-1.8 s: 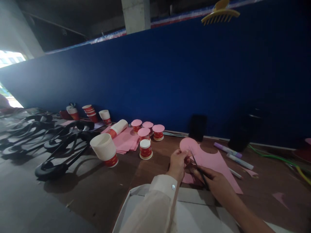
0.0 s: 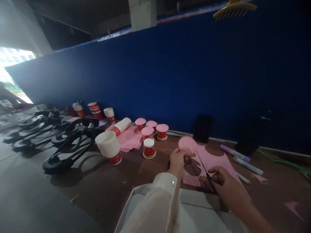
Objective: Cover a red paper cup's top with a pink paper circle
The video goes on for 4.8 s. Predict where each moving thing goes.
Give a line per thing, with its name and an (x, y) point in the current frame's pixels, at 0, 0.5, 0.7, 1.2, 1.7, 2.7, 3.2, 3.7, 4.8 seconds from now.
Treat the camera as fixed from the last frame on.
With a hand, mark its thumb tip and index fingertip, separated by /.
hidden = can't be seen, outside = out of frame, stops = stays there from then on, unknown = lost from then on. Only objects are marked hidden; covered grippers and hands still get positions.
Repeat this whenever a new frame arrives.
pink paper circle: (187, 145) (193, 147) (193, 147) (206, 161) (202, 170) (203, 171) (202, 168) (202, 167) (201, 171)
black-handled scissors: (206, 172) (210, 171) (212, 171) (217, 170) stops
light blue glue pen: (248, 166) (248, 166) (248, 166) (248, 166) (248, 166) (248, 166) (245, 164) (243, 158) (246, 160)
clear glue pen cap: (236, 159) (236, 159) (236, 159) (236, 159) (236, 159) (236, 159) (236, 159) (233, 150) (233, 157)
left hand: (189, 146)/(185, 151) (192, 148)/(188, 153) (194, 149)/(190, 154) (206, 161)/(199, 157) (194, 165)/(194, 160) (202, 170)/(202, 171) (200, 169)/(200, 170) (202, 170)/(200, 167) (190, 152)/(190, 153)

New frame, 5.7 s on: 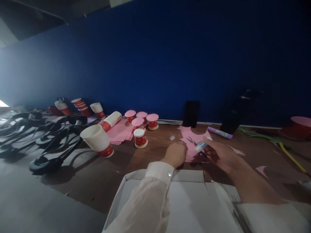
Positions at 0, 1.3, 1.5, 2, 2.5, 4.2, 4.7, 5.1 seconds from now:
light blue glue pen: (202, 146) (200, 145) (200, 144) (198, 145) (195, 146) (193, 146) (191, 150) (197, 147)
left hand: (185, 152)/(187, 155) (195, 156)/(190, 155) (191, 150)/(189, 153) (188, 148)/(188, 151) (186, 147)/(188, 150) stops

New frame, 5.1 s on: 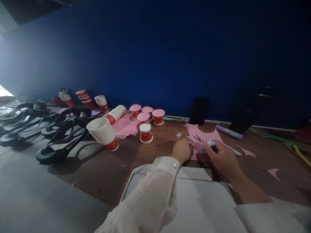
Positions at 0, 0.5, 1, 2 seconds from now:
light blue glue pen: (207, 146) (202, 146) (231, 138) (239, 144)
right hand: (204, 143)/(205, 149) (196, 147)/(198, 152) (230, 134)/(233, 140) (238, 142)/(240, 146)

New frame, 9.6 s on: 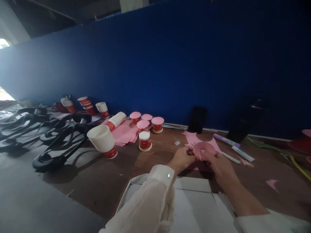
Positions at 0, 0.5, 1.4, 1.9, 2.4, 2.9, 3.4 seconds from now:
pink paper circle: (204, 151) (204, 151) (203, 151) (199, 146) (197, 145) (199, 151) (200, 155)
left hand: (203, 160)/(199, 152) (203, 159)/(200, 153) (205, 161)/(199, 154) (199, 155)/(197, 149) (192, 151)/(191, 149) (186, 149)/(191, 147) (160, 134)/(152, 124)

